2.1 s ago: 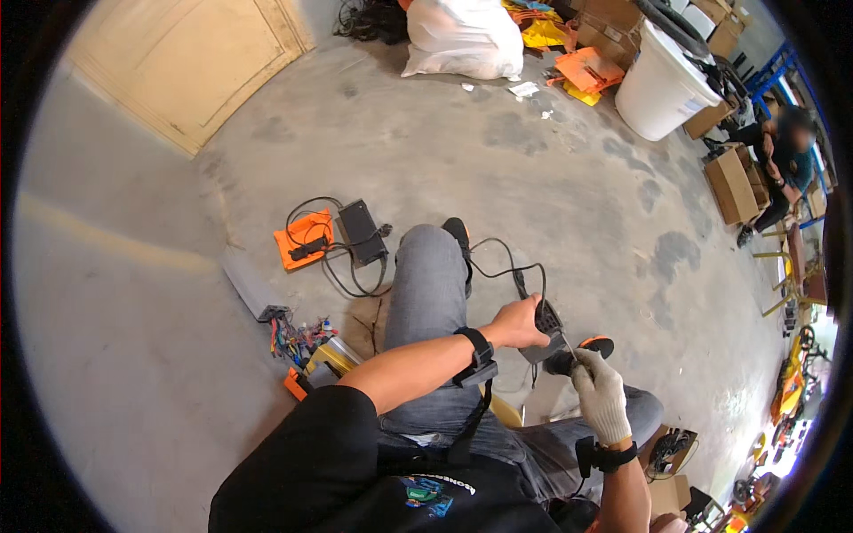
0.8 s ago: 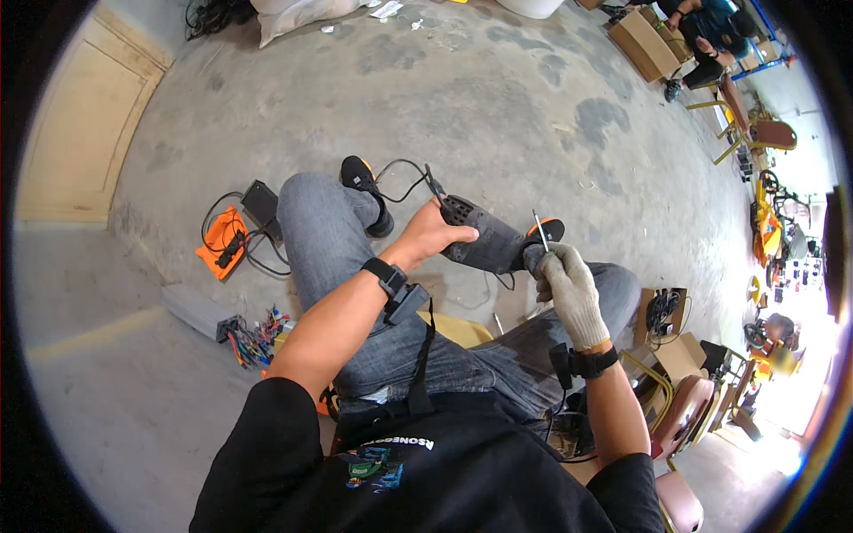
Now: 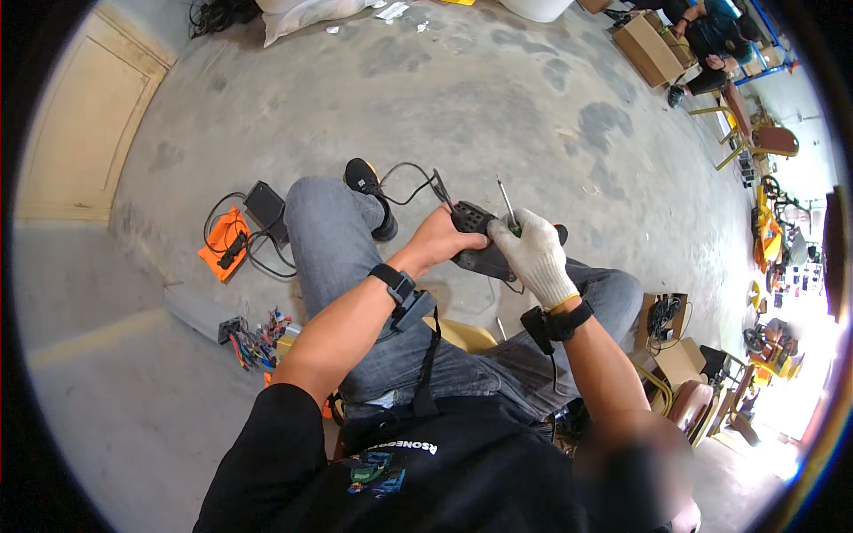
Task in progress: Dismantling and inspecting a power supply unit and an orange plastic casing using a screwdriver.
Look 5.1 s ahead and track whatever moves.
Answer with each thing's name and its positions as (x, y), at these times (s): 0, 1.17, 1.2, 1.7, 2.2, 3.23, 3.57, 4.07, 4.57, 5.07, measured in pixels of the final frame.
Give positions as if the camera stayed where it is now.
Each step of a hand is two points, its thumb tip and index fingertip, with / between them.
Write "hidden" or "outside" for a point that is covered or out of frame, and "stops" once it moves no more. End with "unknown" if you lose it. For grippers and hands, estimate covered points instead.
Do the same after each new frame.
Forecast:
black power supply unit with cords: (488, 244) (491, 282) (492, 282) (510, 272) (544, 281) (569, 222) (476, 116) (488, 110) (509, 198) (534, 222)
green-handled screwdriver: (513, 223) (521, 263) (522, 264) hidden hidden (658, 256) (559, 260) (507, 262) (498, 258) (498, 258)
left hand: (486, 240)/(485, 228) (494, 279)/(496, 248) (495, 279)/(497, 247) (477, 192)/(480, 177) (547, 185)/(566, 168) (538, 275)/(542, 217) (439, 149)/(467, 129) (436, 169)/(466, 122) (484, 292)/(501, 204) (512, 274)/(498, 208)
right hand: (495, 226)/(505, 231) (506, 298)/(499, 257) (506, 298)/(500, 260) (523, 292)/(514, 256) (559, 316)/(552, 251) (619, 253)/(599, 233) (550, 231)/(545, 233) (503, 254)/(508, 251) (590, 159)/(578, 148) (678, 161)/(643, 154)

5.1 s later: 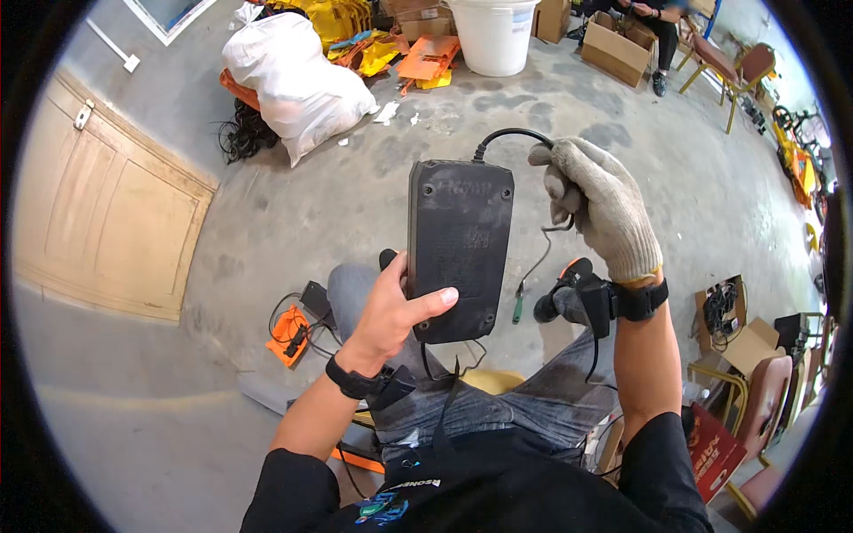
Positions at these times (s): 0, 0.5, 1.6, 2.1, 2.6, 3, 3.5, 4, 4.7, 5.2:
black power supply unit with cords: (458, 251) (440, 224) (405, 213) (421, 220) (460, 238) (487, 253) (485, 247) (459, 249) (458, 254) (469, 262)
left hand: (455, 295)/(449, 252) (446, 250)/(440, 238) (406, 244)/(415, 225) (409, 261)/(415, 227) (471, 276)/(441, 245) (497, 297)/(476, 260) (504, 288)/(485, 260) (464, 276)/(454, 264) (462, 286)/(450, 260) (475, 300)/(446, 249)
right hand: (563, 145)/(536, 158) (470, 257)/(465, 254) (447, 324)/(446, 334) (508, 295)/(512, 297) (532, 290)/(531, 302) (511, 275)/(508, 291) (508, 265)/(505, 281) (521, 265)/(522, 273) (523, 262)/(521, 252) (503, 249)/(510, 226)

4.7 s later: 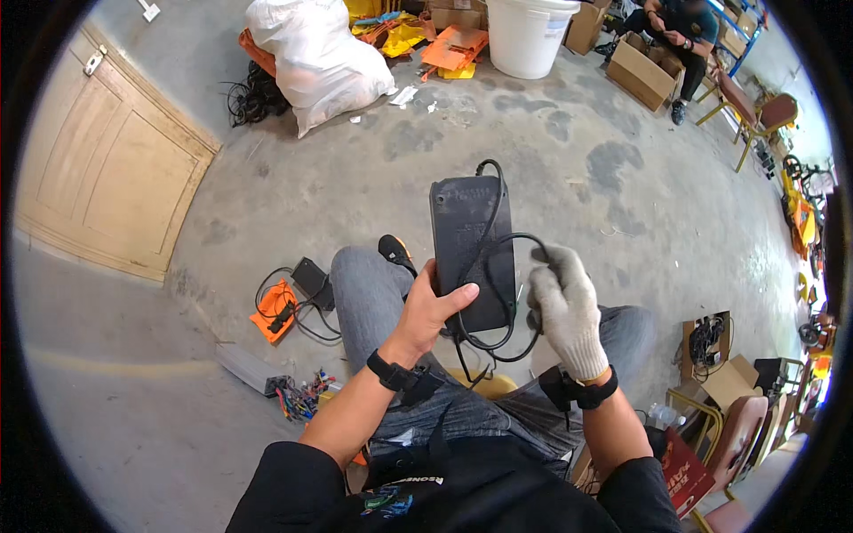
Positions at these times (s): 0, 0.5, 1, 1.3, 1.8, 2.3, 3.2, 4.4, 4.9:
black power supply unit with cords: (473, 253) (485, 263) (481, 280) (476, 285) (475, 284) (481, 286) (481, 289) (456, 261) (459, 265)
left hand: (474, 287)/(461, 258) (486, 303)/(459, 246) (488, 290)/(466, 255) (480, 282)/(462, 257) (477, 276)/(465, 259) (487, 291)/(464, 264) (495, 293)/(467, 262) (461, 250)/(463, 245) (463, 256)/(453, 250)
right hand: (540, 271)/(537, 260) (523, 256)/(532, 233) (492, 289)/(525, 248) (516, 266)/(522, 249) (526, 265)/(520, 254) (502, 278)/(507, 261) (531, 262)/(511, 262) (535, 304)/(526, 282) (508, 277)/(509, 257)

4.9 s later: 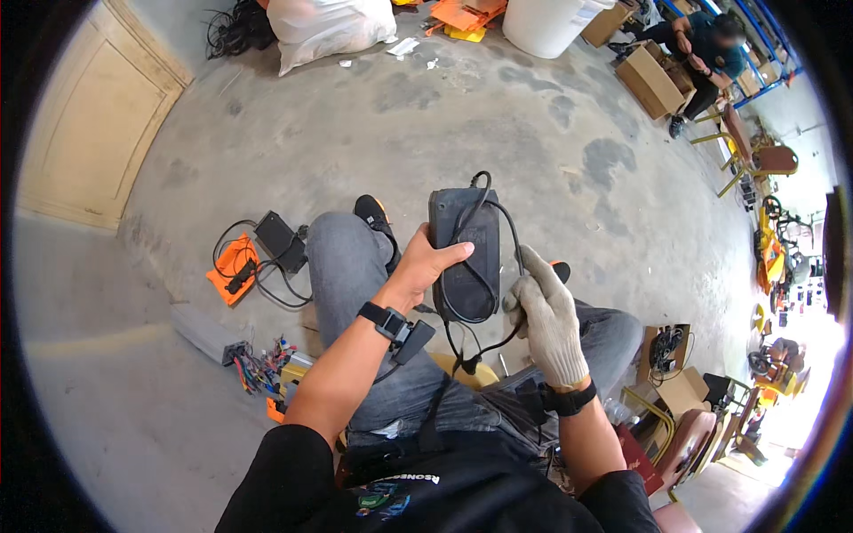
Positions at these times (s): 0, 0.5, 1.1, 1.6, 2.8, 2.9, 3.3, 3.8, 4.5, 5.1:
black power supply unit with cords: (465, 253) (470, 259) (472, 259) (454, 239) (449, 239) (452, 244) (464, 254) (468, 256) (472, 261) (481, 266)
left hand: (472, 244)/(454, 231) (479, 254)/(462, 233) (483, 251)/(466, 236) (459, 224)/(444, 217) (457, 226)/(443, 218) (461, 230)/(447, 222) (476, 247)/(459, 234) (479, 248)/(459, 231) (486, 260)/(469, 238) (494, 276)/(487, 243)
right hand: (526, 280)/(523, 255) (498, 272)/(499, 245) (481, 276)/(481, 256) (504, 319)/(507, 304) (570, 308)/(561, 293) (577, 295)/(570, 277) (553, 242)/(547, 234) (507, 260)/(516, 243) (495, 259)/(505, 236) (497, 263)/(501, 255)

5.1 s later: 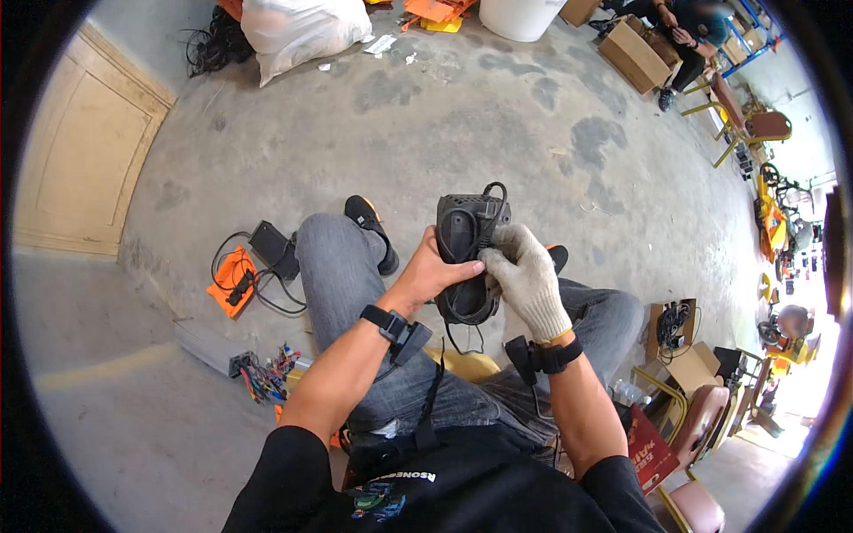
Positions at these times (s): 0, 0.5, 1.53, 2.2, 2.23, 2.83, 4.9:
black power supply unit with cords: (471, 257) (467, 254) (394, 179) (481, 282) (481, 282) (449, 265) (405, 201)
left hand: (484, 267)/(476, 233) (480, 254)/(481, 234) (405, 168)/(382, 153) (482, 271)/(483, 248) (483, 273)/(483, 249) (445, 258)/(442, 239) (393, 184)/(390, 179)
right hand: (486, 253)/(490, 244) (483, 258)/(484, 243) (532, 304)/(531, 294) (517, 258)/(532, 245) (517, 257)/(533, 245) (564, 276)/(554, 268) (546, 340)/(536, 310)

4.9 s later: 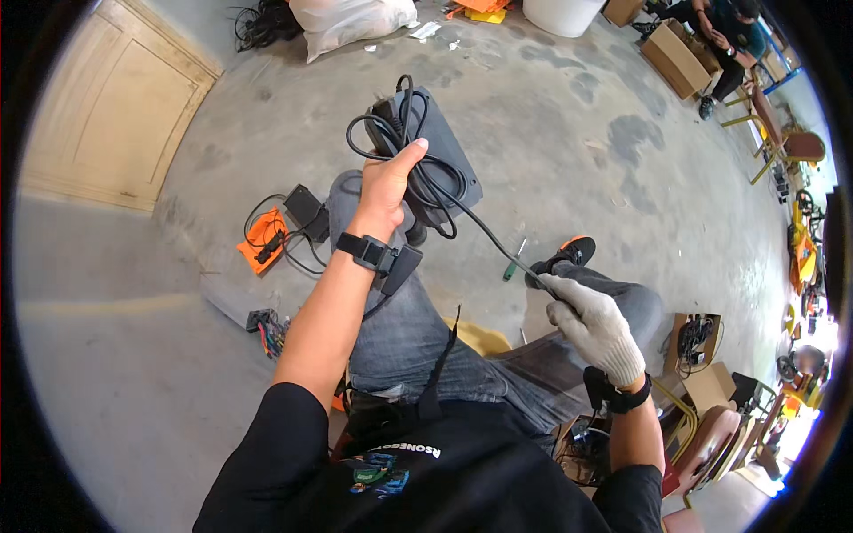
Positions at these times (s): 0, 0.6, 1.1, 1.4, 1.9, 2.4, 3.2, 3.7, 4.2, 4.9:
black power supply unit with cords: (429, 157) (459, 191) (515, 220) (511, 215) (476, 186) (338, 196) (273, 244) (280, 349) (314, 381) (324, 372)
left hand: (421, 143)/(419, 141) (478, 179)/(474, 169) (532, 214)/(508, 197) (537, 214)/(509, 189) (514, 198)/(472, 150) (364, 195)/(341, 154) (279, 233)/(265, 221) (274, 342)/(272, 340) (307, 376)/(308, 377) (316, 373)/(312, 370)
right hand: (557, 311)/(550, 279) (667, 239)/(666, 199) (534, 188)/(535, 179) (529, 179)/(530, 174) (496, 170)/(499, 157) (336, 179)/(341, 153) (265, 225)/(271, 229) (380, 163)/(376, 170) (462, 125)/(454, 135) (475, 124)/(470, 128)

